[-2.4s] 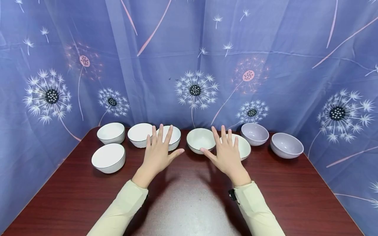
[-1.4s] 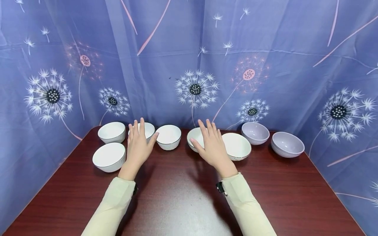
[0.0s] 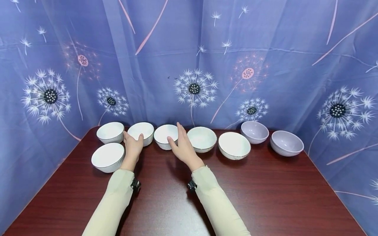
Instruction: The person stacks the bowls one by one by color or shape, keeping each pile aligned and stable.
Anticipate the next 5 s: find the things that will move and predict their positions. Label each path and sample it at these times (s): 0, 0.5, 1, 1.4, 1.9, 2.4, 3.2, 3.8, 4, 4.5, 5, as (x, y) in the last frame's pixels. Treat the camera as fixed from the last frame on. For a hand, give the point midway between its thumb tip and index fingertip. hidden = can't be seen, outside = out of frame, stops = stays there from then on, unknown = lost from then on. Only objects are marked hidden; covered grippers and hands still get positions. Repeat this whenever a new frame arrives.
white bowl with dark rim: (167, 137) (167, 137) (167, 137) (166, 137) (167, 137) (166, 137) (165, 137) (162, 140) (162, 142) (160, 147) (159, 153)
right hand: (175, 130) (175, 132) (177, 134) (177, 135) (179, 134) (180, 134) (178, 133) (176, 134) (176, 136) (174, 141) (174, 146)

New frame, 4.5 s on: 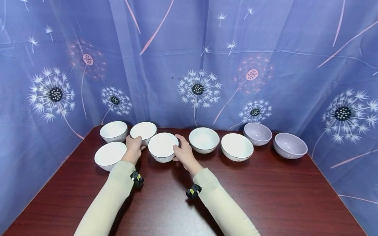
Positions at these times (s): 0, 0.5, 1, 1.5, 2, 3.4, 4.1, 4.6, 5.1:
white bowl with dark rim: (163, 147) (162, 153) (163, 157) (161, 158) stops
left hand: (135, 138) (135, 137) (135, 137) (134, 138) (135, 137) (135, 135) (135, 132) stops
right hand: (177, 141) (177, 146) (177, 151) (175, 152) (174, 154) (168, 156) stops

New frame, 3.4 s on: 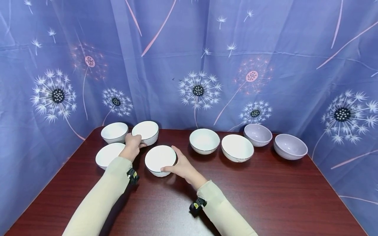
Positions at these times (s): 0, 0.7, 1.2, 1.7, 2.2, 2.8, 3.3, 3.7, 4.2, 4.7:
white bowl with dark rim: (160, 161) (161, 161) (161, 161) (161, 161) (161, 163) (161, 166) (161, 169) (161, 171) stops
white bowl with dark rim: (145, 132) (146, 130) (148, 129) (149, 133) (152, 139) (155, 147) (157, 150) (159, 152) (161, 155) (161, 156)
left hand: (136, 136) (136, 132) (137, 131) (138, 133) (140, 138) (144, 145) (145, 147) (148, 147) stops

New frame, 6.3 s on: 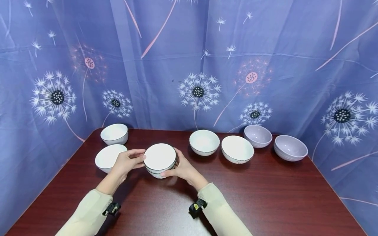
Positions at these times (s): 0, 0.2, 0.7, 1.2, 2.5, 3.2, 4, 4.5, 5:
left hand: (147, 154) (146, 154) (142, 152) (130, 142) (97, 139) (99, 149) unknown

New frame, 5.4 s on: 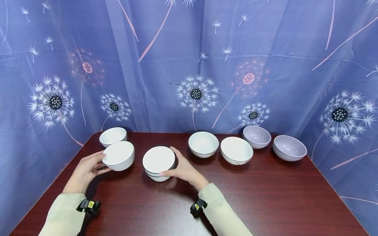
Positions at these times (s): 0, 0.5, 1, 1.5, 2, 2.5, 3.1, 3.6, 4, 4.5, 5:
white bowl with dark rim: (118, 155) (124, 149) (132, 145) (141, 142) (149, 144) (153, 147) (156, 152) (158, 155) stops
left hand: (109, 154) (115, 147) (122, 141) (131, 138) (139, 138) (143, 140) (147, 143) (149, 146) stops

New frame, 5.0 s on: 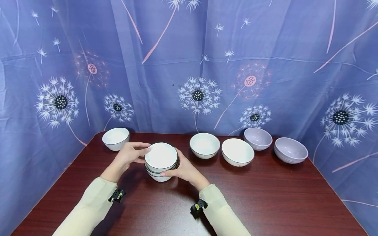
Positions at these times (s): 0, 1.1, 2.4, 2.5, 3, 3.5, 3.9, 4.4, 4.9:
left hand: (152, 148) (142, 146) (105, 134) (103, 135) (106, 140) (109, 142) (108, 143) (111, 143) (114, 142)

